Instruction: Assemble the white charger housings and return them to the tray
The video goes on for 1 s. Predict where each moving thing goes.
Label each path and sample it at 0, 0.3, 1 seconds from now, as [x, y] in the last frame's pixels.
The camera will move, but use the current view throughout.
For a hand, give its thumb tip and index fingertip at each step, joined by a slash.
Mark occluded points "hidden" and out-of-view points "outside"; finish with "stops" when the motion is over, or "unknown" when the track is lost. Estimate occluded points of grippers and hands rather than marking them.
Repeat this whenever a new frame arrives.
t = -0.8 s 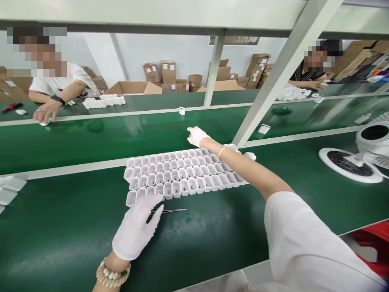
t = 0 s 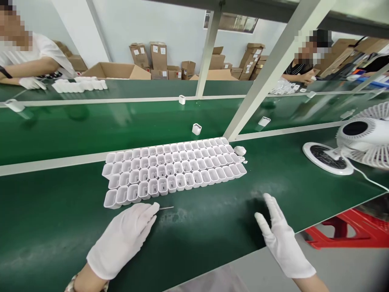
right hand: [252, 216]/[259, 194] [182, 253]/[178, 214] [229, 240]/[215, 230]

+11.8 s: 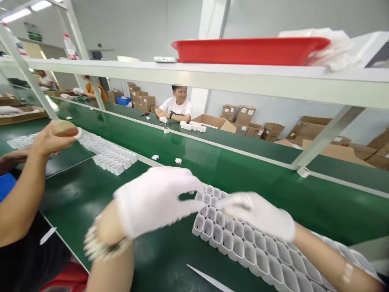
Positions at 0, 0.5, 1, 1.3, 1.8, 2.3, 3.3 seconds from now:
white charger housing: hidden hidden [186, 188] [198, 169] [238, 213] [242, 218] [236, 211]
white-topped charger circuit module: [179, 161] [185, 163] [192, 166] [222, 171] [282, 227] [271, 226] [262, 216]
right hand: [220, 209]/[215, 210] [180, 164]/[180, 162] [189, 166]/[189, 165] [218, 178]/[218, 167] [260, 237]/[253, 203] [253, 236]/[242, 205] [250, 227]/[243, 225]

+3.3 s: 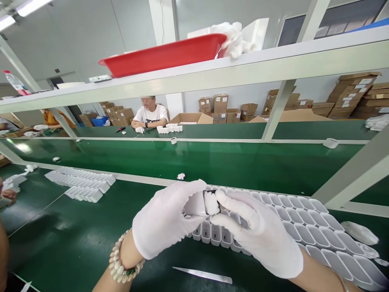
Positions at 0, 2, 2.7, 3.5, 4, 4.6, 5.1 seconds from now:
white charger housing: [196, 204] hidden [269, 179] [269, 179] [269, 179] [269, 179] hidden
white charger housing: hidden [181, 172] [207, 208] [206, 208] [210, 207] [215, 209] [235, 187]
white-topped charger circuit module: [181, 176] [219, 174] [226, 209] [225, 210] [227, 207] [228, 208] hidden
left hand: [196, 214]/[205, 188] [183, 179]/[182, 174] [197, 214]/[212, 197] [196, 214]/[210, 198] [206, 215]/[216, 195] [214, 217]/[220, 195] [247, 260]/[241, 241]
right hand: [214, 214]/[209, 214] [213, 172]/[214, 171] [225, 218]/[219, 196] [225, 223]/[216, 202] [225, 218]/[227, 197] [220, 215]/[216, 207] [232, 181]/[233, 185]

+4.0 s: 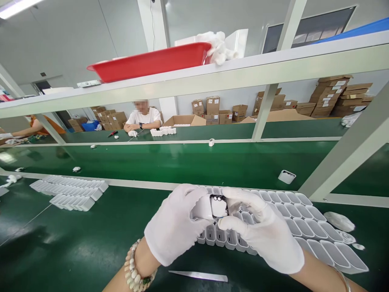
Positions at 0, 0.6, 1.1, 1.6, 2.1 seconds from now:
white charger housing: [203, 208] [209, 209] [227, 186] [227, 177] [231, 169]
left hand: [200, 215]/[208, 195] [208, 216]/[213, 195] [242, 257]/[235, 239] [242, 267]/[229, 246] [7, 206]/[52, 191]
right hand: [218, 217]/[219, 196] [213, 214]/[209, 207] [224, 180]/[226, 185] [224, 171]/[224, 177] [226, 169]/[227, 167]

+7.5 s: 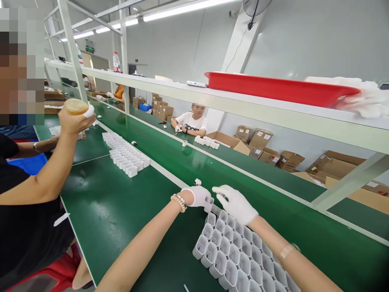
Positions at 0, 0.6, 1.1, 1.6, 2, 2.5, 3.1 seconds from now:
white charger housing: [208, 204] [210, 169] [257, 243] [258, 251] [262, 255] [262, 258] [258, 259]
white-topped charger circuit module: [198, 182] [211, 189] [344, 283] outside [334, 286] [321, 284] [321, 288]
left hand: [210, 208]/[205, 206] [215, 181]/[211, 177] [248, 246]/[275, 235] [239, 244]/[289, 241] [249, 246]/[296, 241] [251, 252]/[297, 245] [250, 261]/[292, 248]
right hand: [215, 197]/[211, 196] [206, 189]/[207, 188] [277, 262]/[276, 234] [280, 269]/[269, 238] [270, 270]/[258, 262] [268, 275]/[256, 269] [266, 281]/[256, 273]

